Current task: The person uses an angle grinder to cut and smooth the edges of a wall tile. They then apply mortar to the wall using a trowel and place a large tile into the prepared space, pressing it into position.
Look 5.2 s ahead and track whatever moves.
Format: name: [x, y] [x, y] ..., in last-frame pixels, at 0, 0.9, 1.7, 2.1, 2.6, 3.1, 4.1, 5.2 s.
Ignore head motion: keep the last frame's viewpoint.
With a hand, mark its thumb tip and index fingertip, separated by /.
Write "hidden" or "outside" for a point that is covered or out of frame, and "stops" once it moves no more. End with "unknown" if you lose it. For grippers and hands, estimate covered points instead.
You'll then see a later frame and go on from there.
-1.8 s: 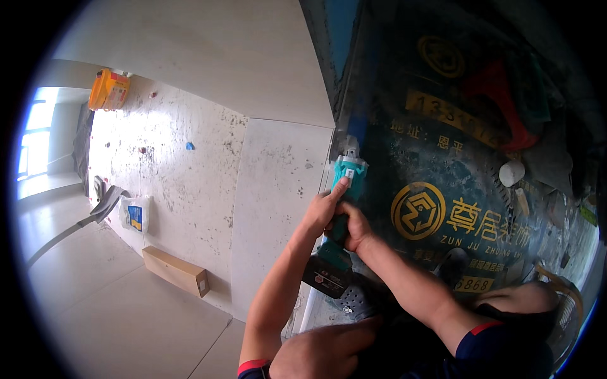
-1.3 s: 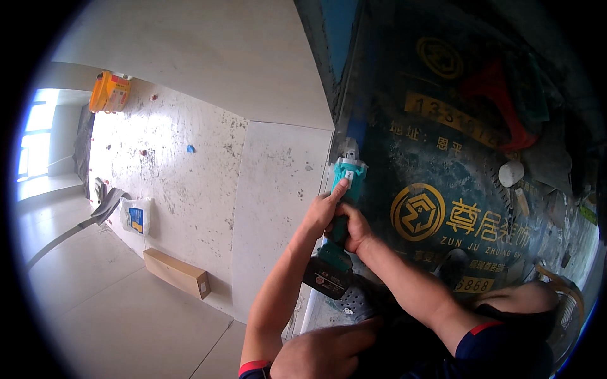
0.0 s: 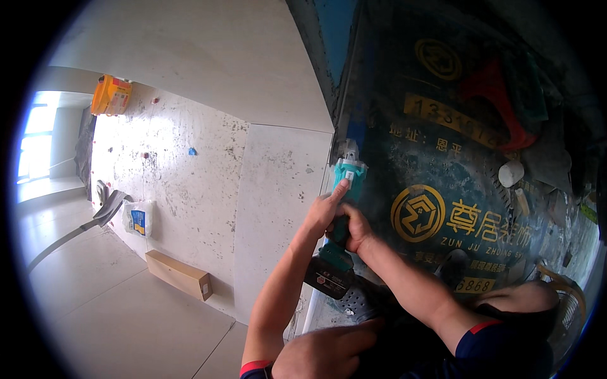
teal cordless angle grinder: [342, 211] [342, 211] [343, 210] [342, 211] [323, 245] [305, 259] [471, 213] [456, 189]
left hand: [345, 181]/[344, 208] [345, 181]/[343, 207] [345, 180]/[343, 208] [344, 182]/[343, 207] [322, 248]/[319, 239] [295, 281]/[306, 241] [406, 269]/[402, 258] [456, 243]/[448, 237]
right hand: [338, 205]/[331, 213] [337, 205]/[331, 213] [337, 205]/[332, 212] [337, 206]/[332, 212] [317, 275]/[306, 265] [325, 297]/[314, 264] [477, 244]/[473, 220] [461, 217]/[463, 201]

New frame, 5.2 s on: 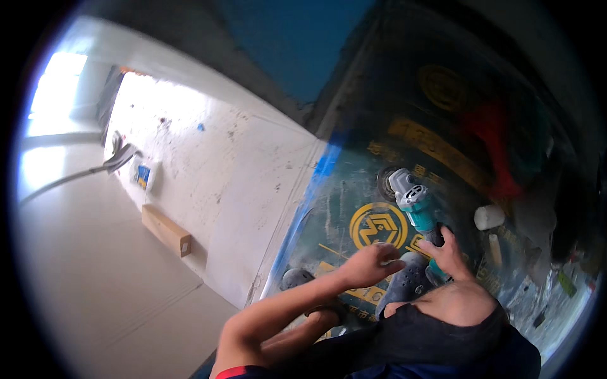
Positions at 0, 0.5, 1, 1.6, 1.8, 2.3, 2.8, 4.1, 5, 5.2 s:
teal cordless angle grinder: [421, 216] [455, 228] [453, 228] [458, 232] [458, 232] [458, 232] [458, 232] hidden hidden hidden
left hand: [401, 266]/[397, 258] [372, 277]/[368, 265] [398, 308]/[398, 297] [408, 313]/[409, 301] [388, 303]/[391, 290] [235, 203]/[241, 188] [231, 203]/[218, 203] [232, 206]/[226, 205] [238, 263]/[230, 264] [235, 257]/[220, 256]
right hand: [422, 244]/[431, 230] [450, 253]/[459, 243] [444, 251]/[456, 241] [497, 241]/[501, 238] [530, 208]/[534, 201] [477, 268]/[486, 267] [488, 251]/[492, 249] [409, 39]/[421, 37] [456, 90]/[463, 85] [465, 117]/[470, 109]

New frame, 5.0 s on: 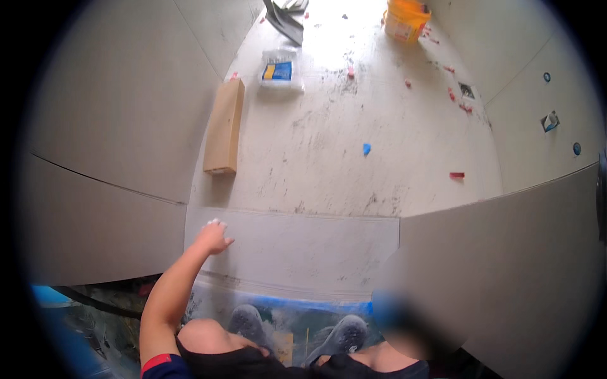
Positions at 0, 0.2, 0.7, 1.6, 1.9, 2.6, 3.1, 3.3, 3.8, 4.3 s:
large grey rectangular tile: [289, 251] [289, 251] [289, 251] [289, 251] [289, 251] [278, 248] [292, 252] [299, 252] [297, 254] [268, 251]
steel trowel with green handle: hidden hidden [320, 227] [296, 196] [297, 196] [296, 197] [346, 228] [385, 323] hidden hidden
left hand: [232, 240]/[224, 226] [236, 234]/[226, 213] [265, 232]/[245, 207] [266, 233]/[246, 209] [266, 229]/[250, 207] [286, 225]/[274, 212] [285, 216]/[273, 215] [282, 214]/[270, 215] [286, 215]/[269, 216] [297, 216]/[282, 218]
right hand: [453, 344]/[458, 345] [438, 361]/[444, 361] [338, 259]/[349, 262] [314, 220]/[330, 219] [317, 221]/[328, 216] [315, 220]/[323, 216] [348, 261]/[358, 263] [375, 344]/[384, 345] [369, 256]/[387, 240] [344, 223]/[365, 225]

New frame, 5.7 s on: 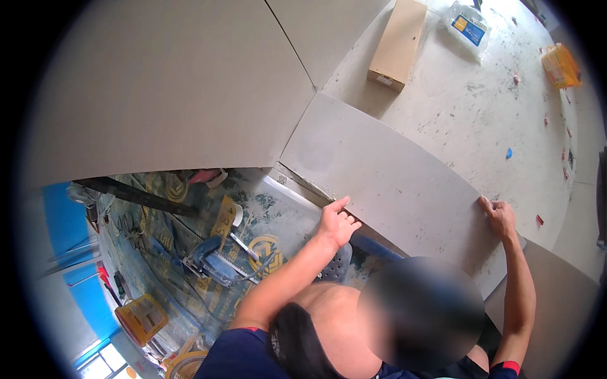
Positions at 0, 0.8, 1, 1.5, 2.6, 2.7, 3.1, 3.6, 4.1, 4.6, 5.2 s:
large grey rectangular tile: [398, 185] [408, 222] [407, 244] [380, 262] outside outside hidden [532, 375] [503, 362] [488, 360] [488, 360]
left hand: [345, 197]/[351, 199] [332, 198]/[345, 201] [319, 196]/[337, 204] [322, 185]/[345, 195] unknown
right hand: [482, 198]/[487, 213] [482, 239]/[497, 257] [471, 265]/[488, 284] [437, 334]/[456, 343] outside outside outside/[464, 371] [474, 370]/[468, 362] [473, 368]/[469, 363] [438, 324]/[442, 319] [406, 330]/[411, 324]

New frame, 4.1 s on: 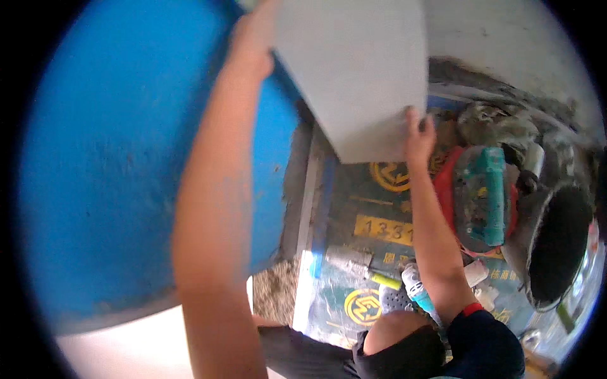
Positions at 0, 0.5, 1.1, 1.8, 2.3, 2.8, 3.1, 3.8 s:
large grey rectangular tile: [356, 62] [375, 100] [375, 100] hidden hidden hidden hidden hidden
steel trowel with green handle: [360, 266] [360, 266] [371, 254] [386, 239] [395, 223] [296, 292] [283, 302] [284, 309]
left hand: [267, 4]/[269, 18] [294, 347]/[297, 346] [289, 338]/[287, 339] [311, 324]/[309, 325] [303, 327]/[299, 326] [297, 355]/[291, 359] stops
right hand: [404, 113]/[410, 116] [343, 270]/[341, 262] [385, 276]/[390, 258] [396, 257]/[401, 240] [405, 227]/[399, 221] [296, 300]/[296, 289] [281, 307]/[281, 296] [277, 312]/[284, 301]

